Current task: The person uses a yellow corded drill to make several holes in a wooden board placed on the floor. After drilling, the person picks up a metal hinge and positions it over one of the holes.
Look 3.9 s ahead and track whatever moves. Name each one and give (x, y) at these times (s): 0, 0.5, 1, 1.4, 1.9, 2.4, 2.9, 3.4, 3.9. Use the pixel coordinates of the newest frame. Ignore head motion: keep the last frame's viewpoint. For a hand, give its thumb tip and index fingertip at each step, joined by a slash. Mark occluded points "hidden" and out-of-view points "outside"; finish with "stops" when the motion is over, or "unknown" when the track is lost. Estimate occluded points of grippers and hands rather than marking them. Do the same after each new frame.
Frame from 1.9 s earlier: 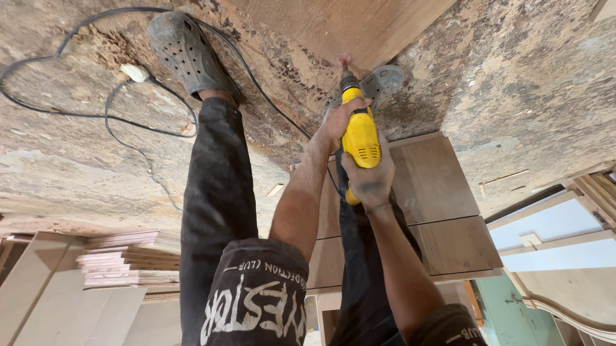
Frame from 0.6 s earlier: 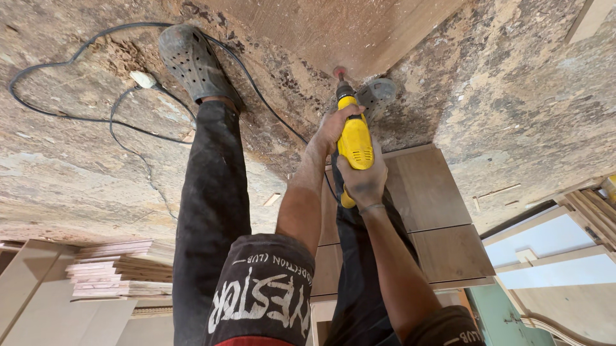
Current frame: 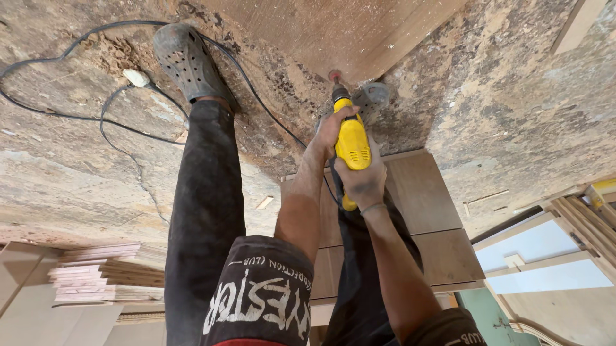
yellow corded drill: (352, 139) (354, 136) (351, 136) (348, 137) (346, 134) (348, 136) (349, 135) (358, 175) (357, 163)
left hand: (355, 109)/(358, 117) (354, 104)/(360, 114) (353, 104)/(359, 114) (349, 105)/(357, 114) (348, 102)/(355, 110) (349, 103)/(355, 112) (351, 102)/(354, 112) (365, 144)/(363, 147) (365, 132)/(359, 138)
right hand: (339, 158)/(361, 133) (341, 157)/(363, 128) (338, 158)/(360, 127) (334, 158)/(356, 129) (332, 154)/(354, 125) (333, 154)/(356, 126) (335, 153)/(357, 125) (345, 193)/(368, 170) (343, 183)/(363, 163)

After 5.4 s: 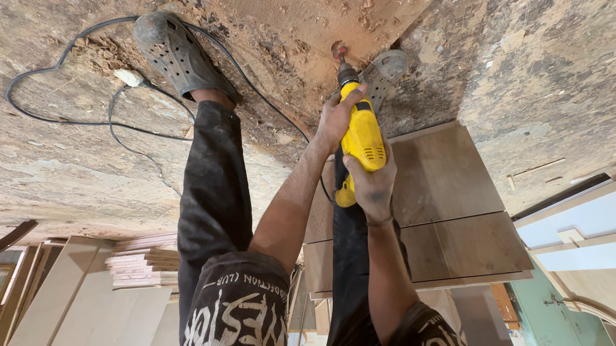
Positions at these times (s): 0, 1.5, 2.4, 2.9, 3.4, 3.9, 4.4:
yellow corded drill: (363, 132) (353, 132) (359, 122) (362, 124) (360, 121) (353, 123) (389, 204)
left hand: (361, 88)/(362, 97) (355, 88)/(356, 97) (361, 78)/(359, 95) (363, 83)/(359, 97) (363, 79)/(359, 95) (357, 80)/(354, 94) (402, 169)/(382, 133)
right hand: (347, 158)/(369, 131) (334, 159)/(355, 134) (345, 143)/(362, 123) (351, 146)/(361, 131) (345, 140)/(355, 123) (339, 138)/(352, 122) (379, 225)/(382, 194)

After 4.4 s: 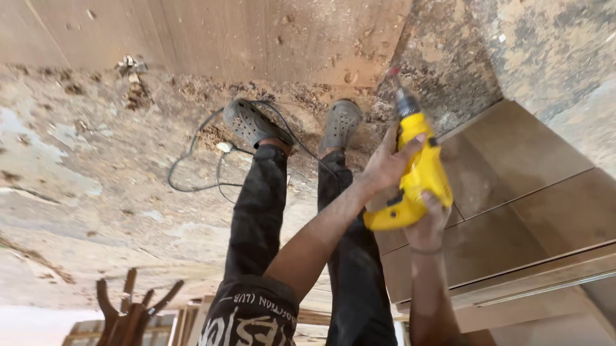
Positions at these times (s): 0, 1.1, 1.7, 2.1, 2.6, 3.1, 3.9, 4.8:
yellow corded drill: (422, 168) (451, 95) (442, 106) stops
metal cabinet hinge: (130, 65) (130, 65) (244, 65) (361, 95) (384, 103) (359, 95) (344, 91) (347, 87)
left hand: (424, 136)/(405, 118) (106, 53)/(67, 37) (228, 64)/(221, 40) (342, 94)/(350, 66) (328, 81)/(342, 71) (286, 94)/(293, 94) (336, 77)/(337, 72) (334, 74)/(336, 73)
right hand: (425, 195)/(425, 171) (455, 111)/(449, 92) (409, 112)/(426, 111) (352, 83)/(356, 70) (380, 96)/(392, 86) (353, 89)/(360, 74) (349, 90)/(345, 81) (363, 80)/(355, 74)

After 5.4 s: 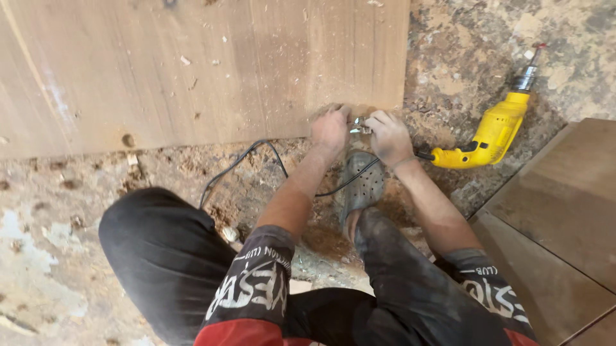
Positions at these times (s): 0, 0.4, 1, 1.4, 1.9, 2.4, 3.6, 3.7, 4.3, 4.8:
metal cabinet hinge: (358, 126) (440, 136) (439, 115) (439, 115) (439, 115) (438, 125) (342, 138) (336, 142) (367, 143) (357, 154)
left hand: (347, 121)/(348, 119) (307, 171)/(309, 144) (328, 218)/(332, 192) (294, 229)/(303, 206) (322, 201)/(322, 188) (300, 241)/(310, 207) (327, 131)/(336, 134) (310, 132)/(322, 134) (349, 163)/(344, 158) (354, 164)/(352, 161)
right hand: (373, 128)/(365, 124) (429, 131)/(435, 134) (358, 135)/(361, 128) (361, 121)/(362, 120) (363, 121)/(367, 118) (433, 129)/(444, 113) (353, 139)/(344, 136) (361, 135)/(348, 130) (375, 129)/(368, 127) (360, 146)/(359, 141)

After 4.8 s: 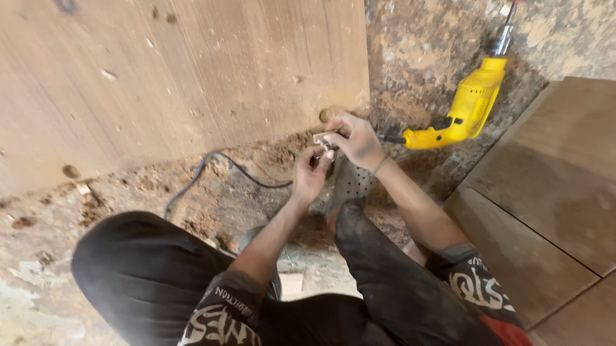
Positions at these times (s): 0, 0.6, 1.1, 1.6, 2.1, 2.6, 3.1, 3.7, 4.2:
yellow corded drill: (475, 99) (475, 99) (475, 99) (475, 99) (475, 99) (475, 99) (469, 104) (389, 148) (364, 149)
metal cabinet hinge: (326, 144) (285, 169) (321, 140) (327, 121) (326, 121) (320, 125) (316, 129) hidden hidden
left hand: (327, 151)/(325, 147) (284, 169)/(289, 174) (323, 142)/(325, 143) (329, 126)/(327, 127) (328, 126)/(328, 129) (325, 131)/(315, 131) (327, 170)/(316, 153) (421, 129)/(410, 112) (392, 107)/(379, 106)
right hand: (329, 134)/(328, 129) (337, 129)/(374, 94) (371, 123)/(405, 98) (357, 136)/(373, 118) (349, 125)/(358, 108) (377, 142)/(391, 130) (466, 115)/(453, 118) (384, 170)/(359, 164) (353, 187)/(338, 177)

